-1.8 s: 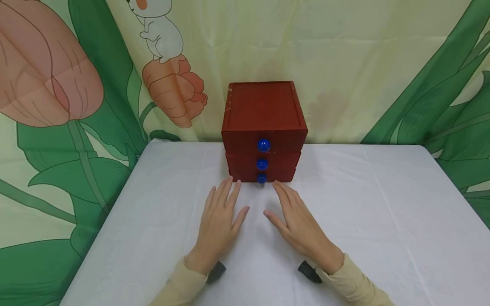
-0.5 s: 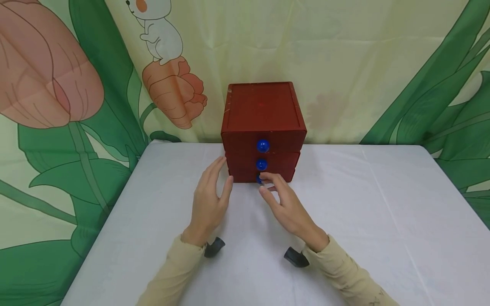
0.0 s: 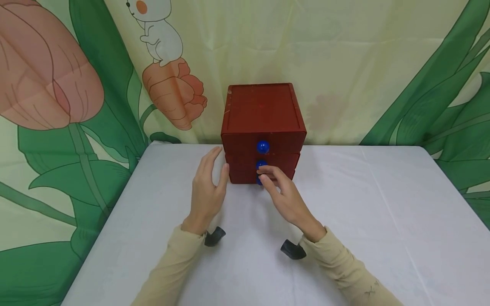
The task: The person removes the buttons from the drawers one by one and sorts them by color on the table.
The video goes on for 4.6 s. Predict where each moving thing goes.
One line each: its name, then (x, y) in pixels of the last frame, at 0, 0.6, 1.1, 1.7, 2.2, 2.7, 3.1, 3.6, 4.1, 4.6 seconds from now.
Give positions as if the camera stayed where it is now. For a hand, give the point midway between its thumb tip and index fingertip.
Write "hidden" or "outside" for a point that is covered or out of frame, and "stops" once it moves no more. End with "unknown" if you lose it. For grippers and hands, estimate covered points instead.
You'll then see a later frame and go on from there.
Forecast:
red drawer with blue knob: (263, 144) (263, 144) (263, 144) (263, 144) (264, 143) (264, 143) (264, 143) (264, 146) (264, 150) (264, 154)
left hand: (227, 156) (226, 142) (227, 132) (226, 126) stops
right hand: (262, 174) (260, 165) (260, 158) (260, 152) (259, 149) (260, 150) (260, 151) (260, 154) (261, 159) (261, 164)

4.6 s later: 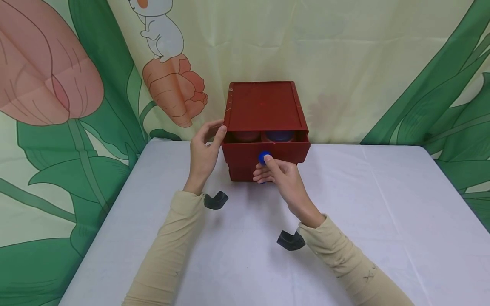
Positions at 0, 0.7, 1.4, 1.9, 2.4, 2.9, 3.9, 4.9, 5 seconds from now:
red drawer with blue knob: (266, 153) (266, 158) (266, 162) (267, 165) (267, 168) (268, 172) (267, 178) (267, 182) (267, 182)
blue push button with white base: (279, 136) (280, 139) (279, 142) (280, 145) (280, 147) (281, 150) (281, 155) stops
blue push button with white base: (247, 135) (245, 137) (246, 139) (246, 139) (245, 140) (245, 143) (245, 145) stops
right hand: (263, 162) (263, 167) (263, 173) (263, 178) (263, 181) (263, 186) (264, 194) stops

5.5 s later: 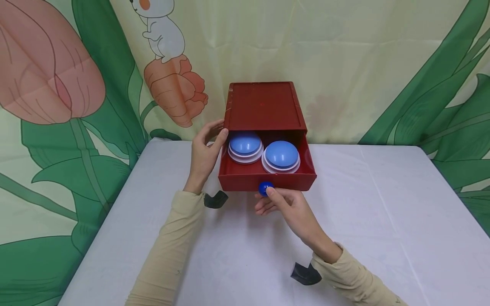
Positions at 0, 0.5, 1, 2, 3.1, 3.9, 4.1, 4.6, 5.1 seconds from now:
right hand: (263, 194) (263, 197) (262, 202) (275, 199) (291, 179) (290, 161) (287, 161) (282, 160) (280, 161)

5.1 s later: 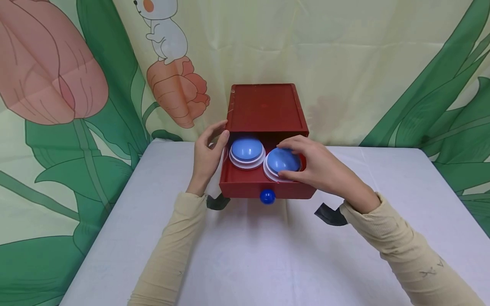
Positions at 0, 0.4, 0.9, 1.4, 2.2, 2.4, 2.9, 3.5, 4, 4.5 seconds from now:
blue push button with white base: (283, 164) (283, 164) (283, 165) (283, 165) (286, 155) (289, 153) (294, 150) (306, 148) (316, 147) (324, 146)
right hand: (282, 163) (282, 163) (281, 163) (280, 164) (284, 156) (286, 153) (294, 148) (306, 146) (316, 145) (325, 143)

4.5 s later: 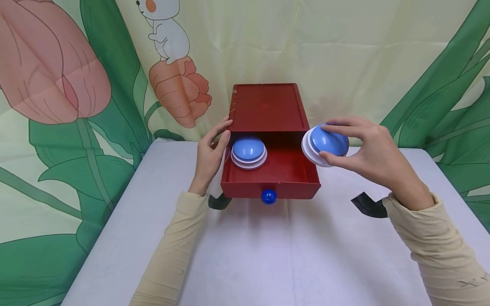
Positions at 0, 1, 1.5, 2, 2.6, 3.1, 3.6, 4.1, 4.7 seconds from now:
blue push button with white base: (325, 145) (334, 150) (335, 156) (335, 163) (335, 171) (338, 175) stops
right hand: (327, 143) (337, 147) (336, 154) (336, 161) (335, 168) (338, 172) (338, 173) (336, 165) (330, 145)

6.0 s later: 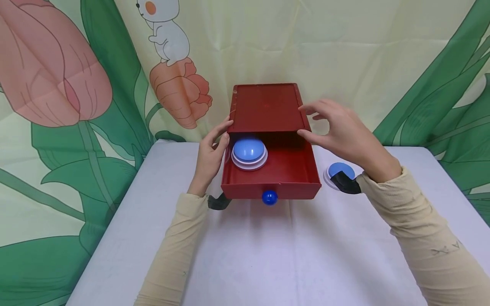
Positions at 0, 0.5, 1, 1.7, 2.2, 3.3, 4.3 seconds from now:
right hand: (303, 123) (284, 127) (268, 137) (255, 152) (247, 157) (249, 158) (251, 164)

